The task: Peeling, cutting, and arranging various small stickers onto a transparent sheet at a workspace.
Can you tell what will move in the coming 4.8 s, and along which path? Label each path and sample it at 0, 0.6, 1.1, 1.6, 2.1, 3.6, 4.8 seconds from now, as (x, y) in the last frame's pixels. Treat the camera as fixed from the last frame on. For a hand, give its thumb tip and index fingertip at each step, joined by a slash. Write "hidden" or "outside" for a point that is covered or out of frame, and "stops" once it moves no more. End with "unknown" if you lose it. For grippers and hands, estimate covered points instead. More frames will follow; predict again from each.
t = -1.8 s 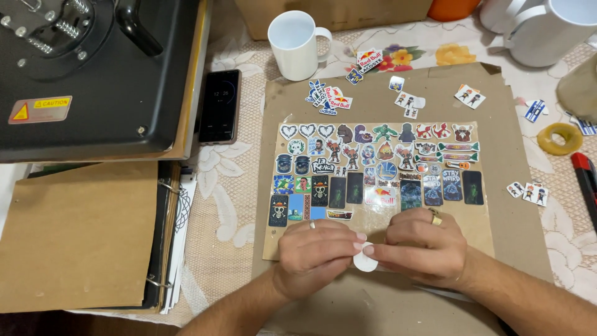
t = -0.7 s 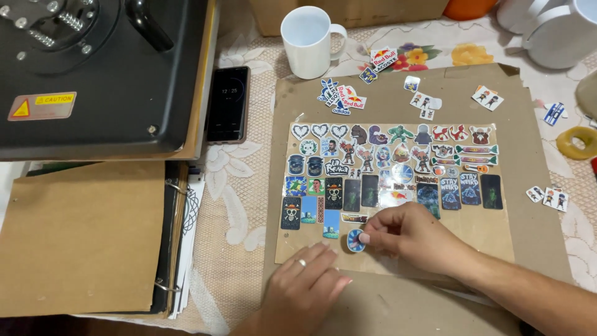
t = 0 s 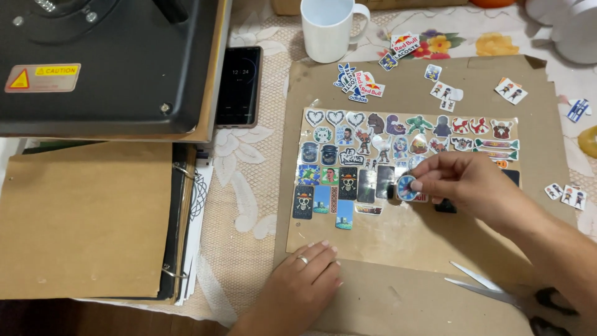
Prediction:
oval blue sticker: (407, 188) (393, 211) (394, 210) hidden hidden (393, 212) (393, 212)
left hand: (338, 279)/(335, 274) (346, 277)/(345, 257) (350, 273)/(347, 256) (396, 265)/(399, 206) (424, 244)/(435, 199) (403, 178)/(401, 157) (388, 263)/(389, 243)
right hand: (415, 185)/(412, 178) (398, 208)/(412, 197) (409, 205)/(419, 200) (509, 214)/(519, 220) (522, 192)/(526, 193) (492, 213)/(502, 175) (522, 213)/(513, 205)

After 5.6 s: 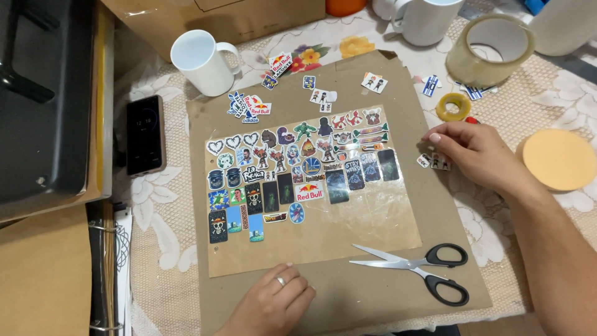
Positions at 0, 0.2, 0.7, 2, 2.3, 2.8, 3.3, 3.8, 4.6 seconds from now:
left hand: (310, 290)/(308, 293) (300, 289)/(306, 288) (296, 287)/(306, 273) (296, 299)/(303, 298) (318, 254)/(315, 261) (333, 242)/(329, 240) (324, 239)/(326, 233) (323, 239)/(325, 233) (327, 238)/(330, 227)
right hand: (434, 138)/(425, 144) (435, 136)/(420, 136) (439, 138)/(434, 123) (419, 143)/(424, 145) (399, 162)/(399, 160) (341, 258)/(339, 241) (421, 135)/(419, 139) (432, 130)/(435, 134) (339, 242)/(325, 239)

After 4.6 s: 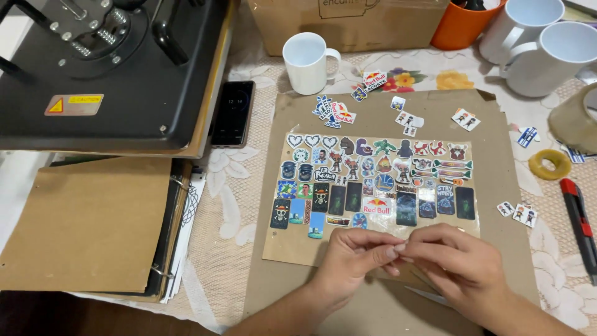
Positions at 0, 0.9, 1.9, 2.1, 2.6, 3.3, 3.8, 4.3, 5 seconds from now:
left hand: (397, 252)/(401, 242) (278, 187)/(266, 153) (284, 149)/(281, 149) (284, 137)/(284, 136) (298, 130)/(300, 125) (301, 130)/(299, 122) (266, 154)/(263, 154) (295, 164)/(291, 158) (391, 196)/(388, 189)
right hand: (415, 259)/(401, 251) (295, 130)/(292, 125) (327, 158)/(309, 131) (327, 145)/(309, 119) (330, 145)/(312, 117) (328, 147)/(314, 123) (323, 149)/(312, 131) (323, 179)/(324, 137) (408, 198)/(388, 186)

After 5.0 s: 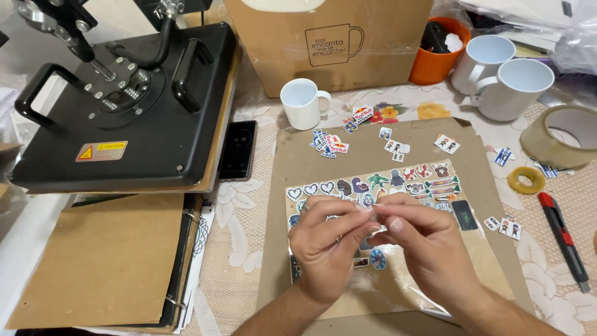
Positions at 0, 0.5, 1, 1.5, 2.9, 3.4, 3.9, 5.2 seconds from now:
white sticker with two cartoon figures: (447, 144) (447, 144) (447, 144) (447, 144) (447, 144) (447, 144) (447, 144) (420, 145)
left hand: (374, 220)/(370, 214) (440, 226)/(442, 212) (306, 159)/(315, 157) (274, 188)/(278, 187) (400, 149)/(411, 126) (389, 154)/(390, 156) (400, 158)/(396, 164) (373, 156)/(383, 155)
right hand: (392, 221)/(375, 210) (461, 227)/(434, 211) (524, 219)/(505, 212) unknown

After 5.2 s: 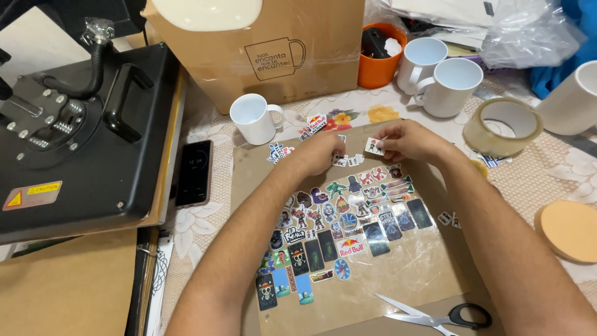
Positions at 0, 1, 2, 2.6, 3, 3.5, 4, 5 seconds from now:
white sticker with two cartoon figures: (375, 147) (343, 190) (333, 183) (328, 169) (327, 170) (339, 172) stops
tiny white picture sticker: hidden hidden (357, 158) (362, 149) (370, 152) stops
left hand: (332, 161)/(342, 159) (343, 182)/(345, 189) (329, 184)/(333, 173) (324, 169)/(324, 161) (312, 162)/(317, 158) unknown
right hand: (378, 146)/(373, 142) (363, 178)/(354, 171) (362, 161)/(355, 152) (363, 163)/(357, 154) (372, 155)/(365, 154) (420, 195)/(415, 193) (402, 232)/(403, 219) (411, 239)/(409, 231)

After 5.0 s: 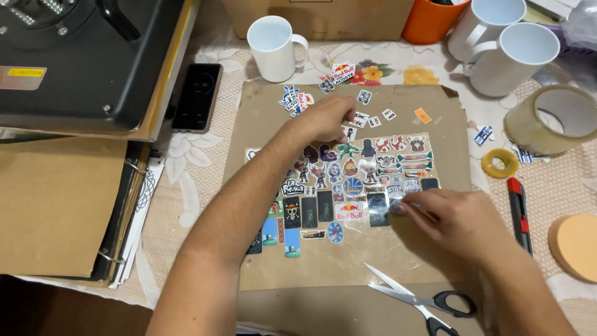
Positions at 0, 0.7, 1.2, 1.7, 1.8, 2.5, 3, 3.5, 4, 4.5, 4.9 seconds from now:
black-handled scissors: (416, 301) (416, 294) (444, 296) outside outside (512, 174) (479, 174) (520, 169) (458, 106) (477, 172) (465, 173)
white sticker with two cartoon figures: (478, 203) (478, 203) (478, 203) (472, 192) (471, 190) (463, 176) (470, 180) (425, 157) (381, 134) (336, 111) (336, 111)
small white sticker with dark print: (455, 199) (455, 199) (455, 199) (465, 199) (467, 199) (481, 199) (458, 177) (435, 156) (412, 135) (402, 134) (402, 134)
left hand: (342, 141)/(348, 121) (265, 277)/(253, 205) (258, 251)/(252, 177) (467, 238)/(493, 209) (457, 259)/(494, 222) (454, 186)/(473, 170) (455, 181)/(461, 177) (449, 165)/(454, 167) (332, 108)/(338, 112) (233, 177)/(231, 162) (245, 184)/(238, 172)
right hand: (408, 209)/(408, 201) (441, 323)/(424, 288) (483, 326)/(460, 292) (581, 174)/outside (589, 168)/outside (495, 200)/(510, 191) (487, 212)/(488, 192) (508, 203)/(518, 189) (425, 131)/(439, 133) (449, 186)/(455, 192) (440, 196)/(446, 193)

